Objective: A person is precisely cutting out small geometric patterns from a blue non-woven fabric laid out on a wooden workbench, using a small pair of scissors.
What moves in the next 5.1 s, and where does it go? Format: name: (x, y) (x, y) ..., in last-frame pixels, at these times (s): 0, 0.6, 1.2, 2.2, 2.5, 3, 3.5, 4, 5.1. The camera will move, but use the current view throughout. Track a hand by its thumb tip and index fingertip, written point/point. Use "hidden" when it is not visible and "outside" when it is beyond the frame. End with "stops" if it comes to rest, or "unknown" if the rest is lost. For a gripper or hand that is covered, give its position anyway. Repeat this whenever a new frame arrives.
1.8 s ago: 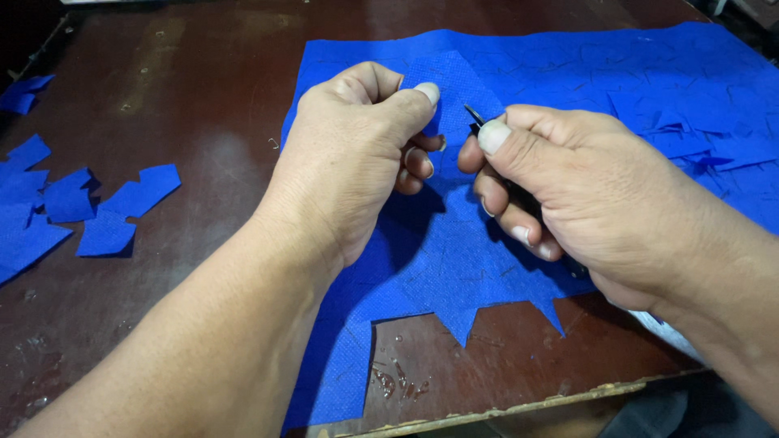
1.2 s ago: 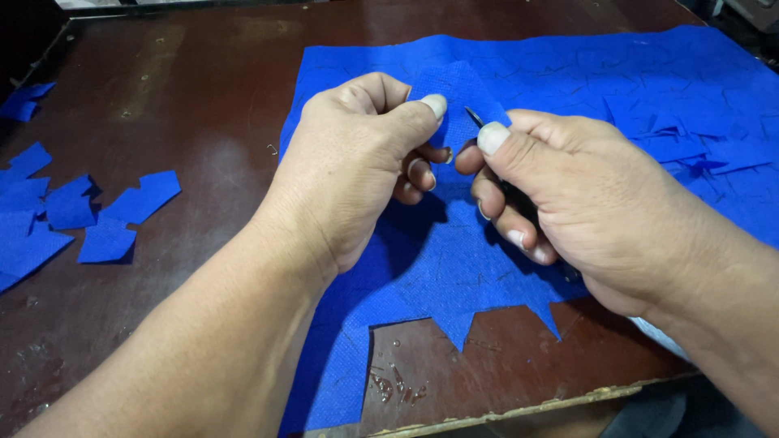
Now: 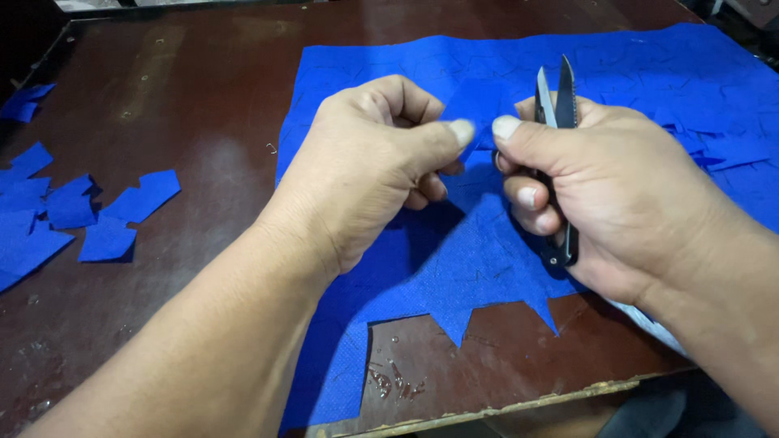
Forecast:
black thread snips: (555, 170) (532, 195) (513, 195) (513, 197) (511, 198) (514, 195) (514, 191) (516, 194) (543, 178)
small blue fabric piece: (477, 114) (445, 115) (449, 107) (449, 99) (447, 104) (450, 111) (453, 94) (457, 99) (452, 126)
left hand: (470, 127)/(440, 134) (417, 105)/(418, 118) (430, 109)/(425, 108) (436, 121)/(418, 114) (422, 131)/(434, 111) (448, 105)/(432, 129) (437, 93)/(417, 127) (444, 98)/(419, 135) (442, 105)/(422, 125)
right hand: (497, 131)/(518, 122) (514, 109)/(472, 157) (480, 123)/(455, 173) (475, 125)/(462, 173) (470, 132)/(461, 177) (475, 120)/(465, 173) (486, 118)/(464, 162) (485, 116)/(464, 162) (474, 148)/(494, 139)

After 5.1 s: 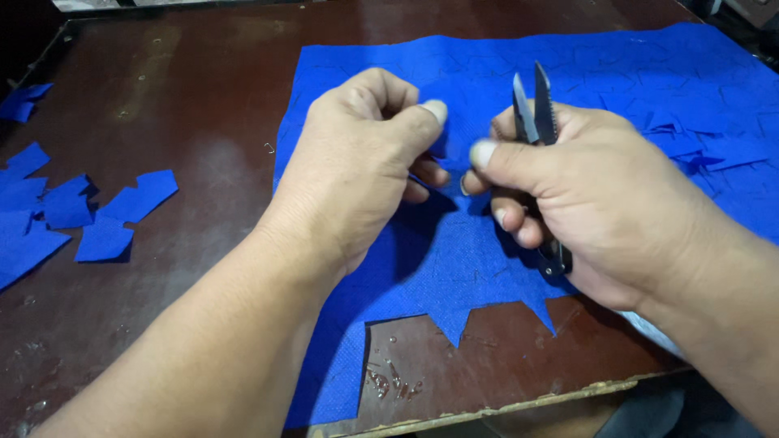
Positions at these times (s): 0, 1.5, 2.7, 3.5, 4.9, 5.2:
black thread snips: (542, 176) (505, 201) (517, 199) (510, 201) (508, 201) (516, 187)
small blue fabric piece: (450, 124) (448, 108) (433, 97) (444, 105) stops
left hand: (440, 103)/(420, 123) (430, 97)/(420, 114) (419, 85)/(402, 98) (431, 96)/(410, 103) (436, 95)/(415, 107) (432, 97)/(419, 92)
right hand: (472, 147)/(493, 138) (467, 124)/(451, 178) (487, 123)/(451, 165) (477, 123)/(465, 167) (472, 126)/(474, 175) (501, 97)/(459, 144)

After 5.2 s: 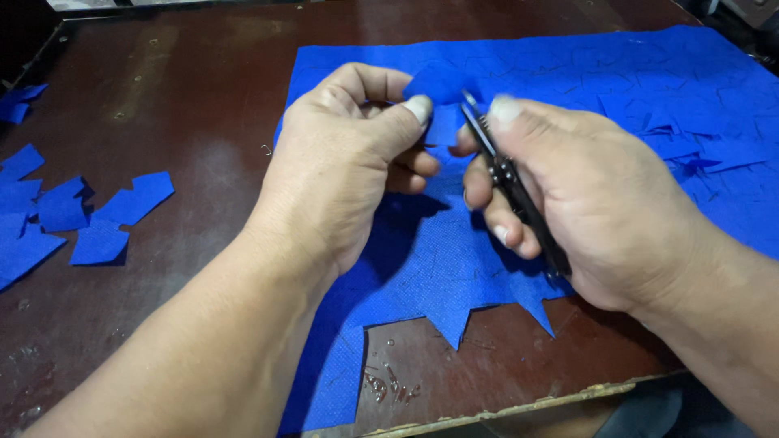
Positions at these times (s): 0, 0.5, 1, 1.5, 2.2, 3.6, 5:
black thread snips: (514, 189) (525, 182) (523, 193) (512, 203) (514, 203) (504, 201) (552, 169)
small blue fabric piece: (441, 102) (413, 98) (437, 105) (437, 103) (437, 102) (469, 108) (476, 126)
left hand: (430, 99)/(417, 94) (417, 103)/(392, 107) (428, 99)/(414, 105) (419, 103)/(411, 102) (423, 108)/(415, 109) (448, 104)/(432, 135) (465, 129)/(440, 134)
right hand: (499, 98)/(457, 146) (515, 99)/(460, 135) (498, 118)/(467, 141) (490, 133)/(448, 158) (493, 125)/(454, 163) (471, 130)/(470, 172) (497, 138)/(512, 112)

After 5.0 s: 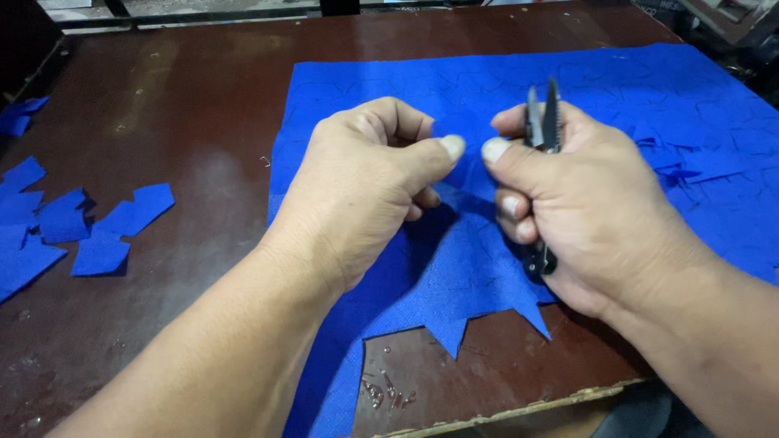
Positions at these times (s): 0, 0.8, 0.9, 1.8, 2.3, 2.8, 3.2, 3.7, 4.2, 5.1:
black thread snips: (540, 180) (493, 207) (496, 206) (500, 207) (498, 203) (499, 202) (498, 202) (530, 178) (550, 166) (519, 162)
small blue fabric piece: (467, 140) (427, 127) (429, 128) (432, 132) (447, 140) (450, 140) (450, 143) (407, 122) (416, 132) (116, 211)
left hand: (457, 143)/(433, 148) (412, 103)/(407, 131) (417, 106)/(411, 134) (422, 108)/(414, 143) (443, 119)/(426, 153) (444, 120)/(427, 153) (449, 129)/(434, 157) (403, 131)/(397, 101) (411, 136)/(410, 144) (94, 210)/(97, 191)
right hand: (488, 151)/(502, 126) (474, 123)/(441, 178) (475, 125)/(454, 193) (473, 122)/(444, 179) (475, 126)/(469, 189) (473, 127)/(471, 178) (475, 127)/(474, 175) (535, 91)/(479, 136) (527, 90)/(499, 113) (482, 106)/(485, 149)

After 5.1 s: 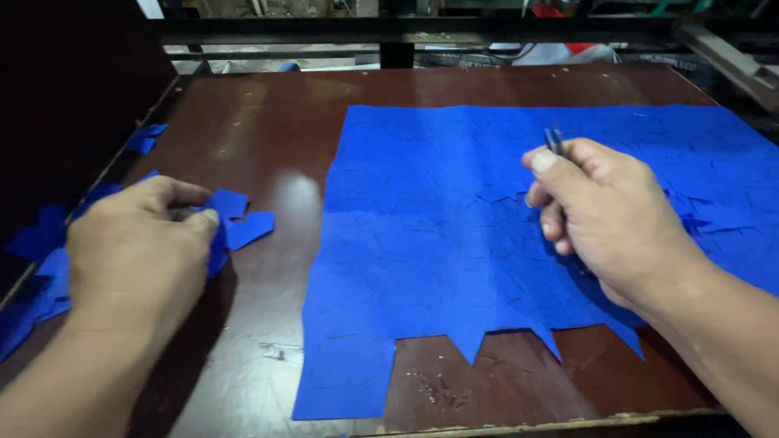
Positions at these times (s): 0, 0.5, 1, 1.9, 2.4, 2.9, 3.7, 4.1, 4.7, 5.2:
black thread snips: (565, 204) (565, 204) (561, 241) (548, 189) (579, 181) (585, 258) (667, 220) (566, 268) (422, 294) (428, 292)
large blue fabric sheet: (526, 217) (526, 217) (549, 196) (540, 165) (534, 172) (531, 169) (530, 178) (495, 184) (451, 197) (449, 209)
left hand: (207, 217)/(208, 201) (268, 207)/(248, 172) (340, 223)/(321, 229) (401, 175)/(418, 192) (439, 168)/(434, 174) (450, 177)/(451, 181) (292, 151)/(347, 172) (329, 211)/(330, 210) (330, 235)/(333, 233) (333, 251)/(336, 257)
right hand: (534, 156)/(535, 191) (542, 154)/(521, 169) (530, 264)/(533, 230) (521, 202)/(532, 189) (542, 175)/(541, 165) (553, 186)/(507, 225) (637, 166)/(618, 183) (525, 199)/(496, 220) (382, 225)/(361, 284) (380, 238)/(367, 290)

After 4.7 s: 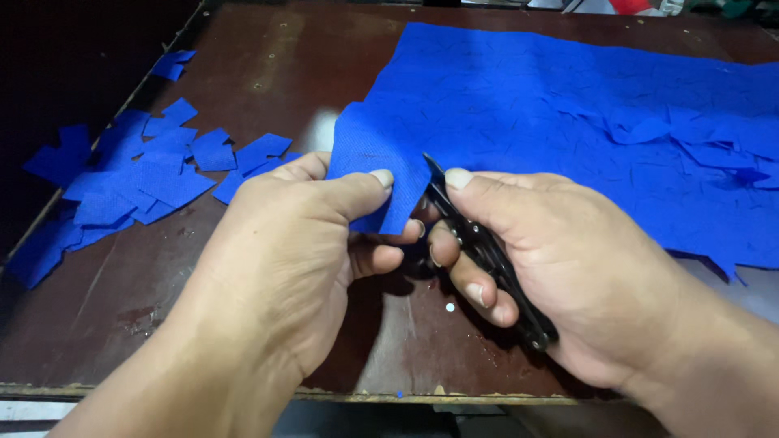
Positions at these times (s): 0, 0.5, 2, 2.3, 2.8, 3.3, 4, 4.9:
black thread snips: (489, 253) (498, 252) (576, 155) (521, 232) (490, 225) (485, 225) (476, 225) (465, 219)
large blue fabric sheet: (557, 136) (557, 148) (545, 155) (533, 149) (535, 141) (547, 132) (540, 129) (540, 123)
left hand: (392, 178)/(395, 176) (395, 196)/(398, 203) (380, 189)/(369, 195) (368, 165)/(367, 197) (376, 173)/(372, 204) (385, 195)/(375, 206) (384, 196)/(387, 199) (385, 202)/(355, 207)
right hand: (448, 173)/(420, 237) (447, 186)/(425, 244) (466, 152)/(453, 219) (447, 184)/(440, 255) (426, 179)/(417, 237) (422, 180)/(415, 236) (410, 180)/(410, 231) (395, 182)/(436, 229)

